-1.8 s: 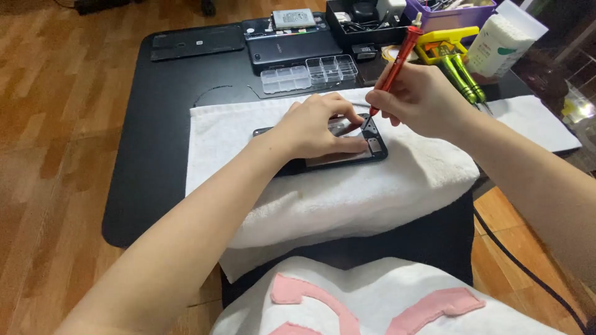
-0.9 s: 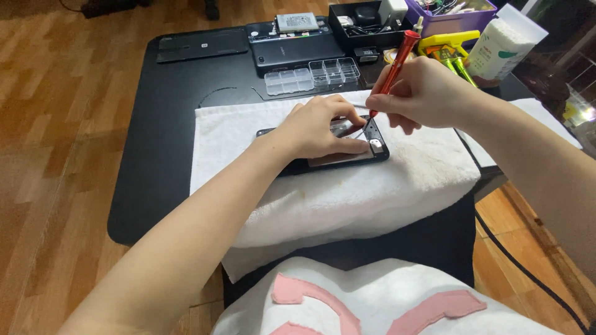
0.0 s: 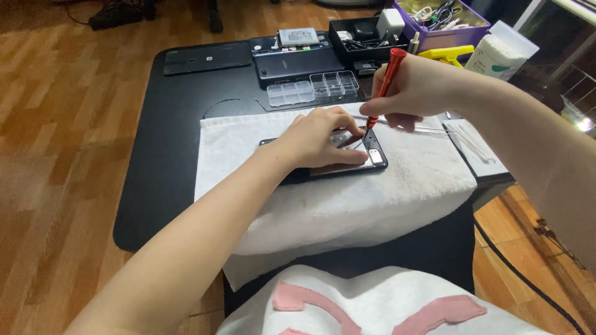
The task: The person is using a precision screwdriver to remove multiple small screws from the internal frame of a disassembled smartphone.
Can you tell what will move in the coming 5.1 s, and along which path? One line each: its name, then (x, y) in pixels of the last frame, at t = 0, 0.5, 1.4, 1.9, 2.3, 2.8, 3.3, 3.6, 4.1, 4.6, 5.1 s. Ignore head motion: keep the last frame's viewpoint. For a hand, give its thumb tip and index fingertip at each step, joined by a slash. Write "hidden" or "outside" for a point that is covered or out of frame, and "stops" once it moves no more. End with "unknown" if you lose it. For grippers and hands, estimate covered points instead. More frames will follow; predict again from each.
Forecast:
red precision screwdriver: (383, 91) (383, 91) (394, 99) (385, 92) (378, 87) (379, 89) (373, 95) (377, 95) (377, 92) stops
left hand: (369, 159)/(362, 139) (370, 160)/(360, 142) (370, 159)/(359, 142) (369, 159)/(361, 140) (369, 160)/(362, 137) (386, 124)/(386, 123) (384, 128)/(376, 121) (371, 121)/(376, 111) (382, 124)/(379, 114) (375, 125)/(374, 111) (382, 124)/(384, 108)
right hand: (361, 112)/(383, 118) (358, 88)/(368, 121) (359, 92)/(370, 128) (359, 105)/(382, 107) (368, 110)/(367, 95) (375, 114)/(364, 103) (353, 105)/(372, 106) (367, 110)/(365, 103) (361, 106)/(380, 103) (365, 107)/(367, 98) (368, 106)/(365, 106)

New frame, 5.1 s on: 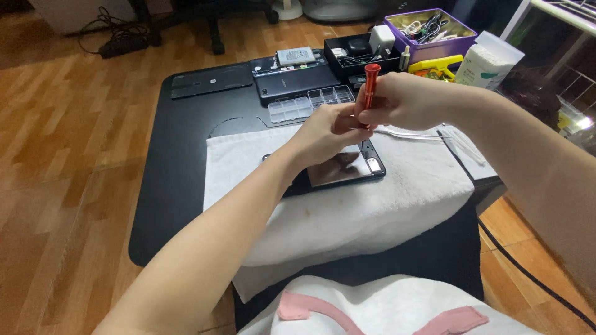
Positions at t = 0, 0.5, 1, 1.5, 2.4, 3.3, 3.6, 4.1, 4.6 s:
red precision screwdriver: (367, 103) (364, 102) (364, 102) (369, 103) (371, 103) (371, 101) (371, 99) (371, 91) (372, 87)
left hand: (376, 134)/(378, 119) (380, 132)/(371, 117) (373, 130)/(365, 119) (376, 136)/(373, 125) (371, 141)/(371, 122) (368, 144)/(371, 127) (369, 142)/(371, 125) (361, 139)/(366, 112) (359, 148)/(361, 124)

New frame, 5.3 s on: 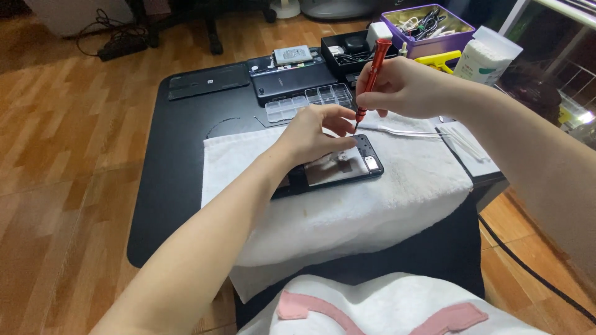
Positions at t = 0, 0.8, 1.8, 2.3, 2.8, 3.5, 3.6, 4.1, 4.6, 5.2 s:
red precision screwdriver: (369, 85) (421, 96) (425, 109) (406, 99) (398, 102) (389, 107) (388, 106) stops
left hand: (355, 145)/(359, 120) (324, 103)/(323, 90) (318, 84)/(322, 81) (362, 175)/(362, 135) (363, 174)/(360, 136) (370, 150)/(385, 124) (383, 141)/(399, 109) (388, 140)/(385, 121) (386, 127)/(401, 108) (395, 129)/(407, 117)
right hand: (356, 103)/(360, 106) (405, 93)/(400, 94) (409, 106)/(404, 105) (388, 107)/(395, 114) (382, 114)/(389, 120) (383, 127)/(372, 131) (381, 127)/(372, 132) (366, 116)/(384, 111) (374, 116)/(375, 109) (375, 110)/(381, 110)

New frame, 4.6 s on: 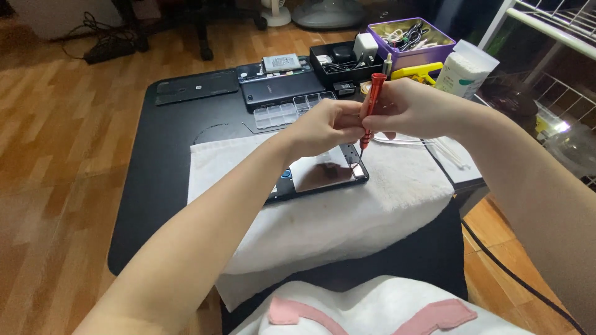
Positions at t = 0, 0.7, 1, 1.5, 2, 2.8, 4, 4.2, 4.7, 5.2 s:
left hand: (371, 136)/(385, 119) (380, 139)/(390, 127) (370, 137)/(375, 125) (367, 139)/(383, 132) (373, 146)/(365, 132) (373, 149)/(364, 139) (374, 147)/(381, 128) (374, 149)/(381, 132) (379, 150)/(369, 133) (353, 144)/(369, 123)
right hand: (360, 126)/(361, 119) (360, 120)/(366, 120) (357, 123)/(361, 110) (361, 128)/(369, 135) (348, 123)/(369, 124) (355, 127)/(377, 138) (354, 132)/(367, 131) (362, 134)/(366, 129) (357, 134)/(376, 134) (362, 125)/(370, 124)

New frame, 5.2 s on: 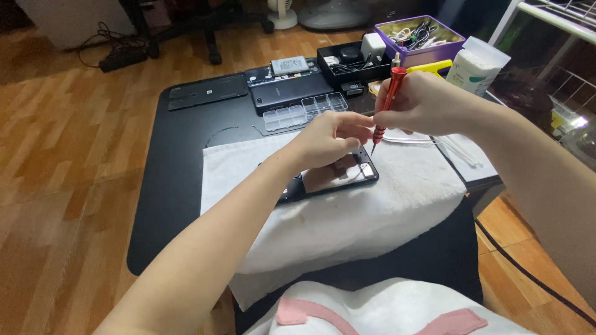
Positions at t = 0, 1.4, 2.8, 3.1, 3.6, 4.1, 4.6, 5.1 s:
red precision screwdriver: (386, 108) (382, 114) (403, 109) (403, 109) (397, 109) (388, 115) stops
left hand: (362, 145)/(379, 123) (368, 149)/(385, 136) (359, 161)/(365, 158) (359, 159)/(363, 155) (358, 144)/(367, 147) (351, 151)/(376, 152) (342, 156)/(378, 152) (347, 153)/(377, 150)
right hand: (371, 125)/(379, 125) (365, 135)/(377, 132) (393, 120)/(396, 126) (393, 119)/(394, 128) (385, 120)/(391, 128) (376, 124)/(393, 140) (378, 122)/(384, 128) (377, 122)/(384, 127)

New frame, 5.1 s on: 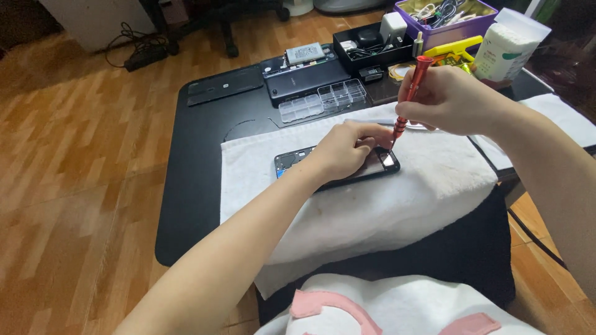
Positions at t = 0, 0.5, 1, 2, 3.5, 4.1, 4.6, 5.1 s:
red precision screwdriver: (409, 100) (411, 96) (407, 99) (410, 97) (424, 90) stops
left hand: (365, 142)/(397, 138) (366, 143)/(397, 138) (379, 139)/(398, 138) (397, 145)/(403, 139) (386, 154)/(388, 149) (386, 144)/(385, 154) (390, 140)/(386, 151) (385, 153)/(386, 144)
right hand: (396, 109)/(405, 114) (398, 108)/(405, 112) (394, 115)/(402, 123) (402, 110)/(407, 94) (411, 92)/(420, 104) (409, 93)/(413, 102) stops

